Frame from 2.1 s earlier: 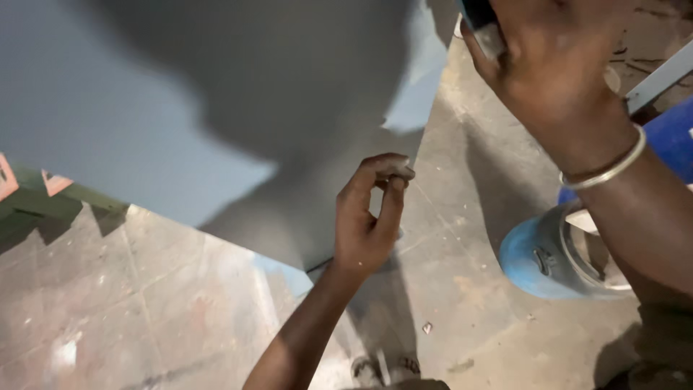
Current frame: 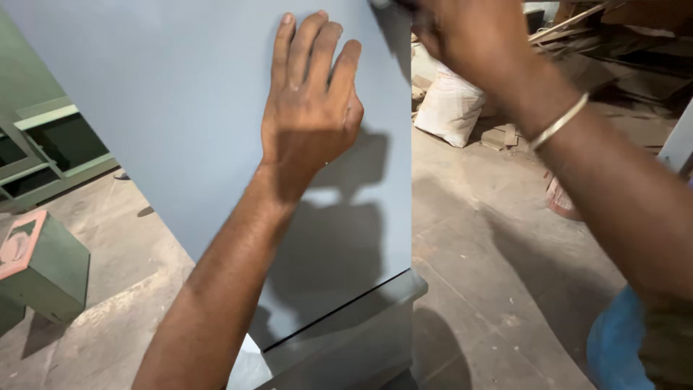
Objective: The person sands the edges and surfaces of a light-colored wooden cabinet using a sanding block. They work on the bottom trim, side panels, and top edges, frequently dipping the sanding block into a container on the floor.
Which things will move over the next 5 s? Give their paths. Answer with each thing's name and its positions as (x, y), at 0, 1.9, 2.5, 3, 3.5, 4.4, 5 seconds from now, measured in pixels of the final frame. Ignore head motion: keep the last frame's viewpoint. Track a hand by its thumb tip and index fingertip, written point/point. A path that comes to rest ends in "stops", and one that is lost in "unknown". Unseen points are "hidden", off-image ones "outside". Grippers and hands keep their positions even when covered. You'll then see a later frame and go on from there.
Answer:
flat metal putty scraper with dark grip: (396, 9) (417, 230) (423, 220) (411, 220) (427, 265) (395, 302) (399, 280)
left hand: (336, 83)/(344, 50) (351, 139)/(345, 149) (348, 184)/(368, 154) unknown
right hand: (426, 33)/(417, 15) (424, 236)/(409, 219) (431, 222)/(413, 206) (412, 221)/(401, 208) (435, 277)/(424, 257) (386, 304)/(377, 308) (401, 282)/(399, 287)

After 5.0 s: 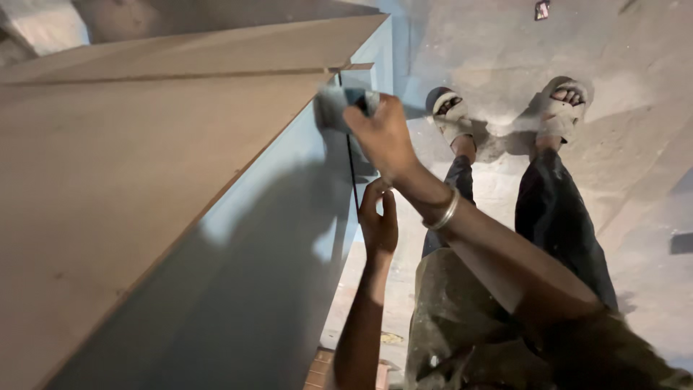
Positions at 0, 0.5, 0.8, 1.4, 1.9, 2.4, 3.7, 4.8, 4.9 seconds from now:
flat metal putty scraper with dark grip: (346, 105) (370, 130) (356, 121) (370, 154) (401, 171) (378, 166) (376, 220) (362, 243) (358, 254)
left hand: (387, 189)/(389, 178) (392, 210)/(395, 203) (388, 213)/(391, 206) (391, 227)/(393, 223) (401, 234)/(404, 226) (397, 237)/(398, 236) (393, 269)/(394, 261) (385, 273)/(387, 261) (382, 271)/(385, 260)
right hand: (352, 107)/(354, 106) (371, 141)/(371, 145) (360, 131)/(363, 133) (372, 164)/(369, 160) (395, 180)/(391, 180) (384, 177)/(379, 176) (379, 226)/(381, 229) (373, 259)/(366, 251) (363, 270)/(355, 260)

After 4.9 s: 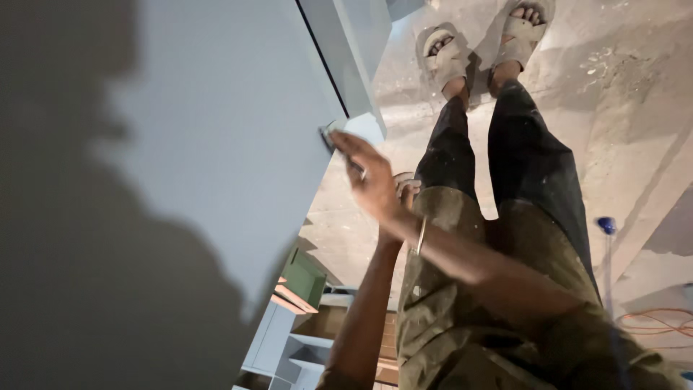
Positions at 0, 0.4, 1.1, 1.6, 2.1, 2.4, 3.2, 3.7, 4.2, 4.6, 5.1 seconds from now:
flat metal putty scraper with dark grip: (337, 145) (355, 128) (406, 267) hidden hidden hidden hidden hidden hidden hidden hidden
left hand: (397, 192)/(400, 179) (409, 199)/(408, 187) (423, 285)/(433, 279) unknown
right hand: (349, 166)/(333, 151) (361, 136)/(354, 125) (417, 281)/(385, 249) unknown

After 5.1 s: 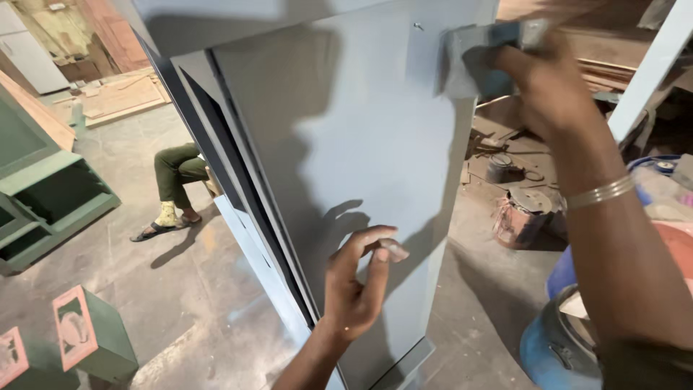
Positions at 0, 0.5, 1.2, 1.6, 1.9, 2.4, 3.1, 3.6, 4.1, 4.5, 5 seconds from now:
flat metal putty scraper with dark grip: (485, 61) (416, 98) (453, 45) (428, 107) (480, 15) (500, 180) (434, 206) (400, 242) (320, 372) (280, 338) (281, 342)
left hand: (385, 246)/(392, 230) (392, 236)/(402, 219) (401, 235)/(411, 219) (401, 231)/(410, 217) (411, 239)/(419, 221) (405, 256)/(413, 255) (393, 286)/(402, 285) (350, 317)/(362, 314) (279, 286)/(278, 273) (320, 304)/(318, 260) (330, 300)/(330, 258)
right hand: (489, 57)/(486, 34) (447, 122)/(425, 85) (460, 68)/(441, 32) (433, 109)/(422, 89) (498, 30)/outside (491, 197)/(489, 168) (442, 226)/(435, 202) (414, 249)/(406, 228) (321, 371)/(318, 359) (277, 341)/(285, 330) (277, 345)/(284, 338)

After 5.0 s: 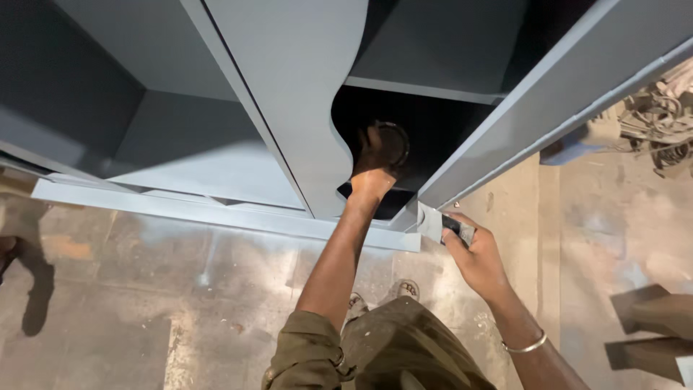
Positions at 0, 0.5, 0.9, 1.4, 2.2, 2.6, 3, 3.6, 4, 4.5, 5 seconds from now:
flat metal putty scraper with dark grip: (442, 226) (387, 142) (395, 130) (402, 120) (398, 163) (410, 189) (483, 221) (548, 186) (582, 61) (573, 64) (591, 134)
small round tin lid: (388, 144) (381, 208) (374, 196) (369, 194) (356, 215) (359, 236) (397, 170) hidden hidden hidden hidden
left hand: (408, 163)/(372, 125) (412, 216)/(362, 184) (403, 204)/(365, 178) (391, 201)/(366, 179) (377, 223)/(353, 197) (378, 243)/(353, 213) (414, 194)/(376, 161) (377, 152)/(358, 137) (458, 121)/(444, 99) (432, 139)/(422, 129) (580, 153)/(506, 122)
right hand: (444, 231)/(436, 222) (394, 151)/(401, 136) (383, 145)/(390, 139) (403, 121)/(407, 109) (408, 166)/(415, 158) (420, 199)/(426, 192) (491, 233)/(499, 222) (554, 191)/(556, 181) (573, 92)/(605, 55) (572, 89)/(584, 56) (594, 132)/(588, 124)

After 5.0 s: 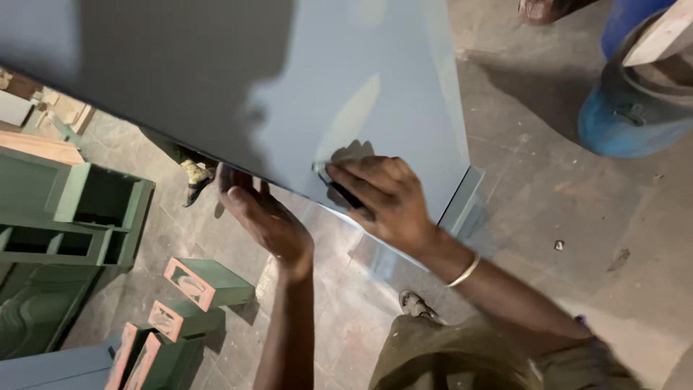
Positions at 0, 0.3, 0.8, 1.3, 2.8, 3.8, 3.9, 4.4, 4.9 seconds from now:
flat metal putty scraper with dark grip: (338, 186) (420, 40) (428, 31) (410, 83) (392, 51) (332, 203) (361, 185) (375, 132) (384, 111)
left hand: (234, 195)/(231, 160) (279, 202)/(222, 177) (348, 237)/(305, 212) (361, 231)/(321, 201) (346, 227)/(316, 201) (288, 251)/(261, 224) (289, 253)/(261, 226) (294, 258)/(274, 230) (292, 259)/(274, 231)
right hand: (342, 185)/(341, 176) (431, 71)/(424, 32) (431, 66)/(423, 34) (416, 107)/(413, 80) (403, 94)/(397, 57) (354, 212)/(337, 186) (370, 196)/(360, 172) (392, 160)/(378, 133) (393, 144)/(386, 116)

